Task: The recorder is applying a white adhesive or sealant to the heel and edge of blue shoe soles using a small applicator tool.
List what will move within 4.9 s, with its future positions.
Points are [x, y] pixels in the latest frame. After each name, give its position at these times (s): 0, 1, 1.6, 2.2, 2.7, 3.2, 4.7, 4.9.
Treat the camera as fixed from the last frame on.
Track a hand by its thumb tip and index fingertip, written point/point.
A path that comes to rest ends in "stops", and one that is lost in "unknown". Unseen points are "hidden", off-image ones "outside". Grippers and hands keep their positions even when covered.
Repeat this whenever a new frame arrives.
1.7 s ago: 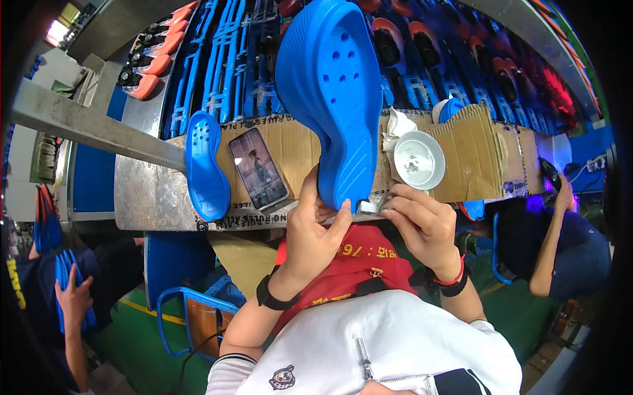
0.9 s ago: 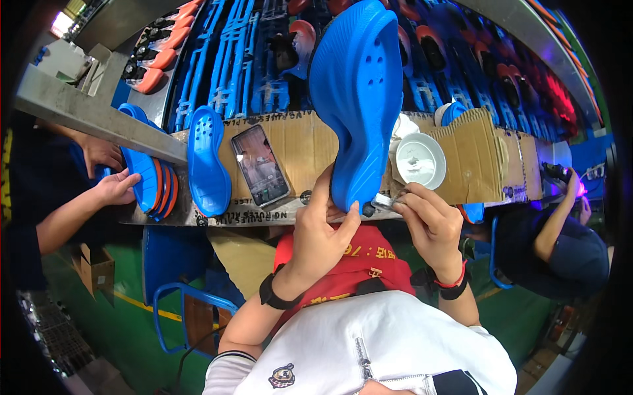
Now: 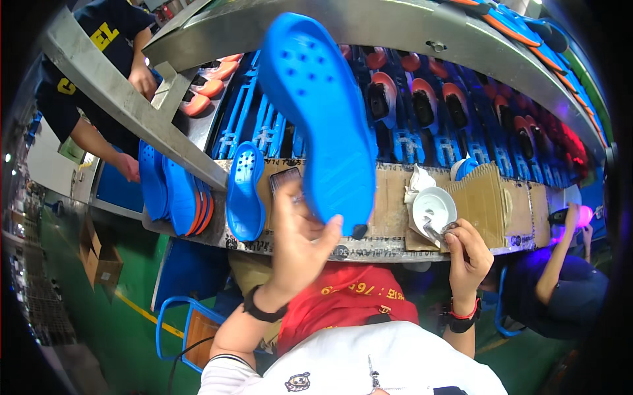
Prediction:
small metal applicator with white pad: [436, 233] [422, 233] [405, 233] [414, 236] [395, 242] [380, 247] [390, 245] [416, 233]
blue shoe sole: [245, 193] [245, 193] [240, 190] [304, 168] [344, 161] [364, 164] [390, 167] [369, 139]
left hand: [340, 219]/[309, 178] [283, 87]/[253, 50] [228, 218]/[232, 217] [333, 229]/[315, 197] [358, 237]/[342, 211] [358, 243]/[342, 217] [366, 244]/[353, 213] [360, 231]/[338, 194]
right hand: [449, 235]/[454, 232] [435, 238]/[438, 234] [417, 238]/[419, 233] [426, 240]/[429, 236] [408, 248]/[412, 241] [392, 253]/[398, 246] [403, 251]/[409, 244] [429, 241]/[435, 236]

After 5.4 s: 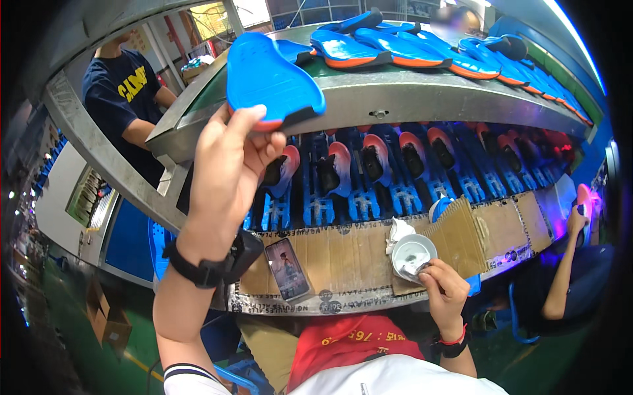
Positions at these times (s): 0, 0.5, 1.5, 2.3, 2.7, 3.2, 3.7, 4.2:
small metal applicator with white pad: [414, 270] [413, 273] [408, 280] [386, 278] [385, 283] [382, 283] [396, 276] [403, 275]
blue shoe sole: [269, 84] [307, 108] hidden hidden hidden hidden hidden hidden
stack of blue and orange shoe soles: [195, 272] [195, 272] [195, 272] [195, 272] [196, 267] [196, 291] [321, 256] [346, 252]
left hand: [259, 108]/[261, 102] [264, 126]/[281, 129] [255, 33]/[272, 34] [179, 310]/[198, 305] [191, 278]/[194, 281] [202, 322]/[209, 315] [335, 307]/[334, 292] [354, 294]/[340, 283]
right hand: [424, 275]/[428, 271] [425, 275]/[428, 271] [424, 278]/[427, 274] [398, 280]/[400, 275] [396, 285]/[399, 280] [394, 284]/[396, 280] [408, 277]/[410, 273] [416, 273]/[418, 269]

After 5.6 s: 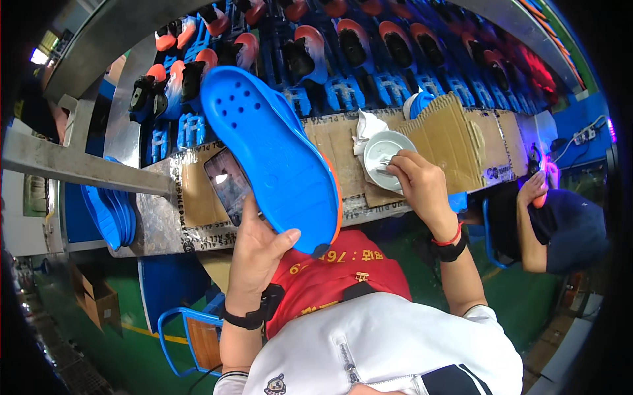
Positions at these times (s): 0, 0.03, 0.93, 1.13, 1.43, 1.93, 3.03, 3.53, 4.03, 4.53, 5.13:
small metal applicator with white pad: [387, 163] [385, 164] [379, 190] [362, 198] [349, 204] [345, 208] [393, 185] [389, 189] [378, 190] [376, 190] [364, 187]
stack of blue shoe soles: [111, 212] [111, 212] [111, 212] [111, 212] [111, 212] [111, 212] [111, 212] [111, 212] [111, 212] [110, 199] [143, 250]
blue shoe sole: [274, 160] [271, 159] [288, 114] [288, 110] [294, 111] [311, 111] hidden hidden hidden hidden hidden
left hand: [296, 229]/[277, 182] [296, 227]/[275, 181] [318, 200]/[301, 174] [317, 201]/[301, 179] [316, 204]/[299, 181] [319, 205]/[302, 177] outside unknown
right hand: [393, 167]/[395, 164] [393, 168]/[394, 165] [396, 187]/[400, 182] [378, 202]/[382, 193] [364, 208]/[369, 199] [361, 210]/[366, 201] [406, 188]/[410, 183] [401, 191]/[406, 186] [391, 188]/[396, 182] [389, 193]/[393, 187] [379, 189]/[382, 183]

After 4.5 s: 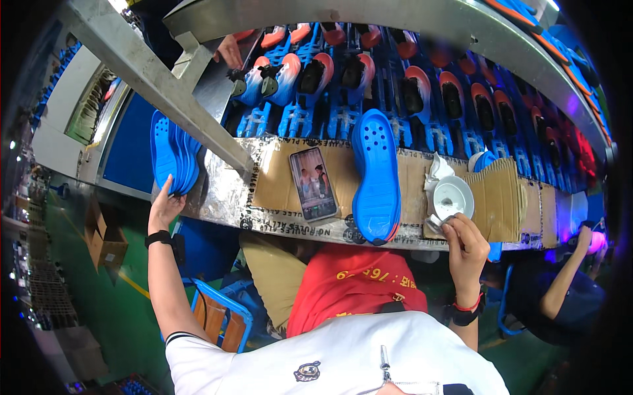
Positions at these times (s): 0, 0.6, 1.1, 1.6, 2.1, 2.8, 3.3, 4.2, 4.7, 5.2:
small metal applicator with white pad: [438, 221] [429, 217] [430, 220] [431, 220] [434, 219] [427, 227] [421, 228] [412, 229] [440, 217] [450, 225]
stack of blue shoe soles: [174, 154] [195, 212] [247, 178] [246, 177] [259, 174] stops
blue shoe sole: hidden hidden hidden hidden [352, 162] [390, 145] [380, 142] [394, 145] [396, 126] outside
left hand: [168, 177]/[175, 185] [206, 260]/[208, 248] [254, 226]/[251, 217] [230, 214]/[226, 204] [360, 231]/[353, 203] [388, 222]/[382, 203] [382, 220]/[373, 204] [388, 223]/[381, 213] [393, 209]/[378, 179] outside
right hand: [448, 227]/[453, 222] [440, 222]/[444, 217] [441, 223]/[444, 218] [441, 224]/[445, 219] [446, 223]/[450, 218] [438, 234]/[443, 228] [431, 236]/[438, 230] [422, 235]/[428, 228] [449, 226]/[456, 221] [460, 228]/[464, 225]

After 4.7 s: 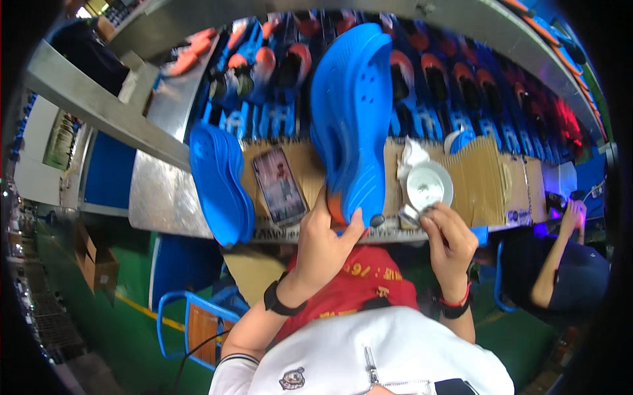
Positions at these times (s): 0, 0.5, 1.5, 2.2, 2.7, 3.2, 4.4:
small metal applicator with white pad: [413, 213] [425, 220] [411, 214] [384, 230] [377, 235] [385, 225] [424, 212]
blue shoe sole: [354, 123] outside hidden hidden hidden hidden hidden
blue shoe sole: hidden hidden [335, 172] [342, 146] [352, 143] [360, 140] hidden
left hand: [359, 212]/[340, 182] outside [327, 221]/[321, 202] [352, 227]/[339, 202] [352, 228]/[337, 196] [354, 225]/[338, 193] [217, 115]/[199, 90]
right hand: [424, 221]/[431, 217] [436, 222]/[441, 219] [424, 219]/[427, 214] [396, 236]/[401, 230] [390, 241]/[395, 233] [398, 229]/[404, 222] [437, 215]/[441, 211]

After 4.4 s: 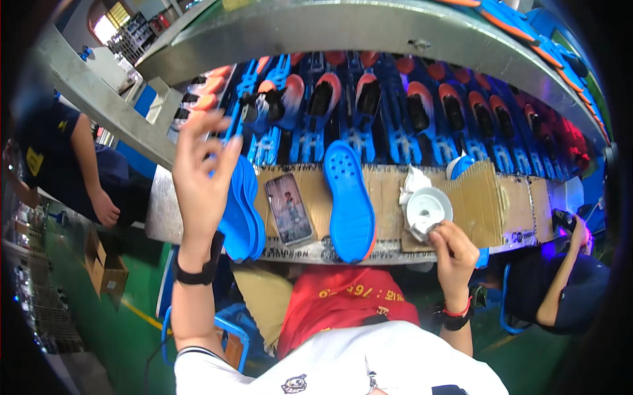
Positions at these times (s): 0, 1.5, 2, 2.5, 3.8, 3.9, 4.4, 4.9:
small metal applicator with white pad: [422, 232] [413, 239] [406, 238] [401, 240] [376, 245] [378, 245] [383, 243] [428, 240]
blue shoe sole: hidden [320, 179] [332, 179] [339, 173] [353, 171] [357, 171] [353, 163] [340, 31]
left hand: [231, 139]/[216, 116] [343, 242]/[329, 212] [350, 247]/[340, 220] [351, 246]/[340, 220] [351, 248]/[344, 232] [351, 249]/[345, 234] [353, 245]/[346, 230] [366, 109]/[344, 72]
right hand: [435, 235]/[439, 230] [426, 238]/[430, 235] [419, 241]/[421, 236] [413, 244]/[417, 238] [387, 251]/[391, 244] [390, 251]/[394, 243] [396, 247]/[401, 240] [439, 242]/[443, 238]

